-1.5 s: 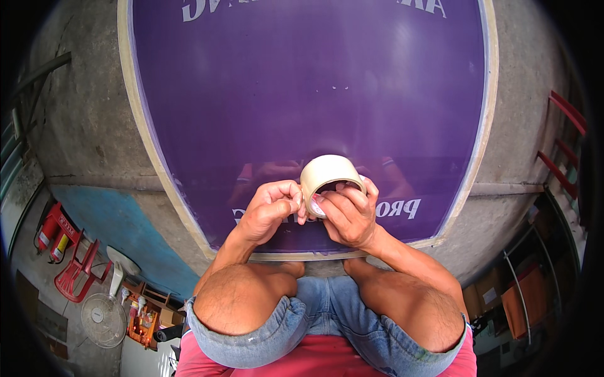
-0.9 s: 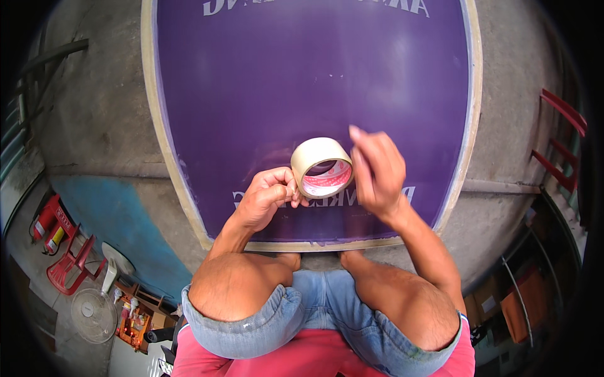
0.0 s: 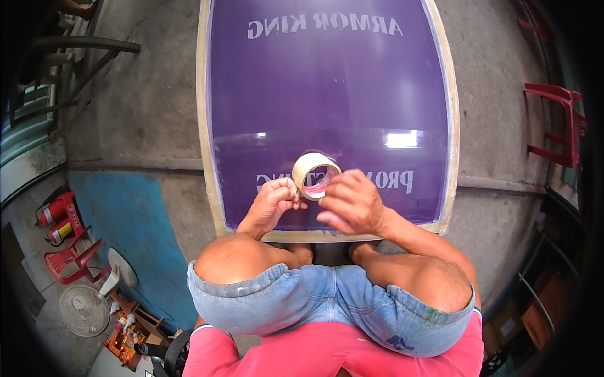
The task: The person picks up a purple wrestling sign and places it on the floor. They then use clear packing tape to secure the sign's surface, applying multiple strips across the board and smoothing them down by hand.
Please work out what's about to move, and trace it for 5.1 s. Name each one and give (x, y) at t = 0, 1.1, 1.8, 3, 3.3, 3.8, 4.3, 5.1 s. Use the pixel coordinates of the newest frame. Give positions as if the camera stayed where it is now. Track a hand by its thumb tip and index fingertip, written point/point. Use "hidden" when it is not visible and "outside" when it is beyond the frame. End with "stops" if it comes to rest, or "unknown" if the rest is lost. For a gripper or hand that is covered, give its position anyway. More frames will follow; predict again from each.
roll of clear packing tape: (316, 176) (323, 177) (328, 170) (411, 144) (478, 128) (477, 124) (490, 138) (481, 122)
strip of clear tape: hidden hidden hidden (300, 135) (340, 129) (344, 124) (312, 141) (338, 127)
left hand: (295, 192)/(295, 193) (298, 187)/(299, 190) (295, 174)/(298, 178) (183, 128)/(187, 131) (188, 124)/(188, 130) (185, 131)/(182, 130) (164, 143)/(161, 140) (161, 135)/(159, 133)
right hand: (326, 196)/(332, 186) (411, 180)/(420, 168) (321, 195)/(309, 177) (410, 154)/(405, 132) (477, 123)/(483, 127) (464, 121)/(474, 120) (493, 136)/(497, 130) (480, 119)/(484, 118)

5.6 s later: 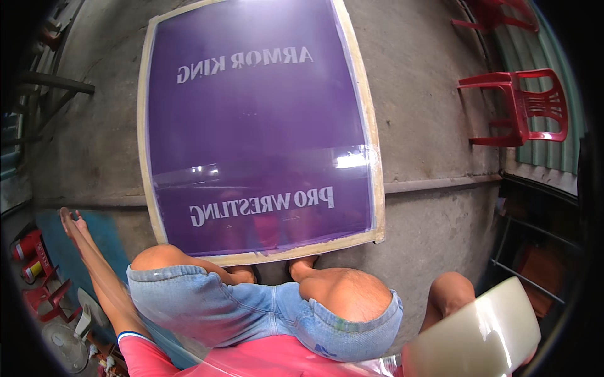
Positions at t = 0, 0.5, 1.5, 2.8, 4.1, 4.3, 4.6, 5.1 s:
roll of clear packing tape: (475, 335) (498, 331) (323, 207) (323, 207) (323, 201) (285, 164) (156, 168) (289, 138)
strip of clear tape: (217, 358) (221, 374) hidden (258, 155) (255, 160) stops
left hand: (62, 210)/(60, 210) (68, 209)/(67, 210) (73, 185)/(72, 183) (144, 172)/(132, 169) (157, 170)/(145, 166) (148, 169)/(151, 166) (127, 179)/(147, 171) (146, 172)/(146, 169)
right hand: (476, 368)/(472, 371) (464, 307)/(490, 315) (428, 191)/(432, 184) (381, 133)/(385, 138) (328, 217)/(325, 211) (294, 186)/(286, 180) (174, 183)/(165, 181) (290, 157)/(286, 155)

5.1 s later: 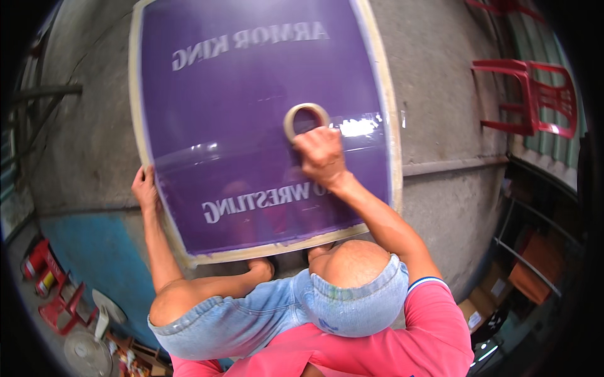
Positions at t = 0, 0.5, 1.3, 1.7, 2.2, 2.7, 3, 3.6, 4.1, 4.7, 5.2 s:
roll of clear packing tape: (307, 124) (357, 138) (359, 135) (346, 134) (310, 157) (303, 155) (272, 152) (267, 167) (298, 136) (421, 106) (416, 107)
strip of clear tape: hidden hidden hidden hidden hidden hidden hidden hidden (223, 142) (270, 117) (278, 122)
left hand: (151, 163)/(151, 160) (148, 155)/(146, 153) (143, 147)/(142, 148) (290, 154)/(282, 127) (297, 178)/(297, 158) (281, 170)/(277, 167) (256, 150)/(247, 138) (245, 158)/(247, 159) (165, 139)/(167, 140) (134, 150)/(132, 146) (131, 149)/(129, 146)
right hand: (308, 145)/(305, 143) (354, 157)/(357, 147) (391, 126)/(400, 122) (339, 160)/(338, 154) (303, 183)/(304, 178) (297, 180)/(301, 173) (273, 173)/(282, 167) (265, 177)/(269, 168) (303, 149)/(307, 134) (415, 102)/(427, 107) (415, 102)/(422, 104)

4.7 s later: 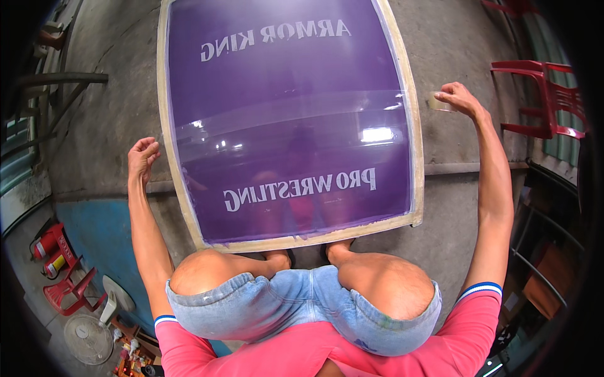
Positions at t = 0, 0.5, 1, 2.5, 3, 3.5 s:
roll of clear packing tape: (442, 101) (437, 102) (486, 263) (376, 187) stops
strip of clear tape: (293, 109) (301, 114) hidden (275, 334) (299, 120) (296, 115)
left hand: (155, 142)/(153, 138) (152, 142)/(150, 138) (88, 193)/(86, 193) (83, 179)/(84, 177) (150, 143)/(145, 139) (159, 145)/(148, 140)
right hand: (436, 96)/(448, 101) (436, 96)/(443, 98) (449, 309)/(491, 275) (431, 344)/(459, 335) (432, 98)/(433, 103) (426, 99)/(427, 103)

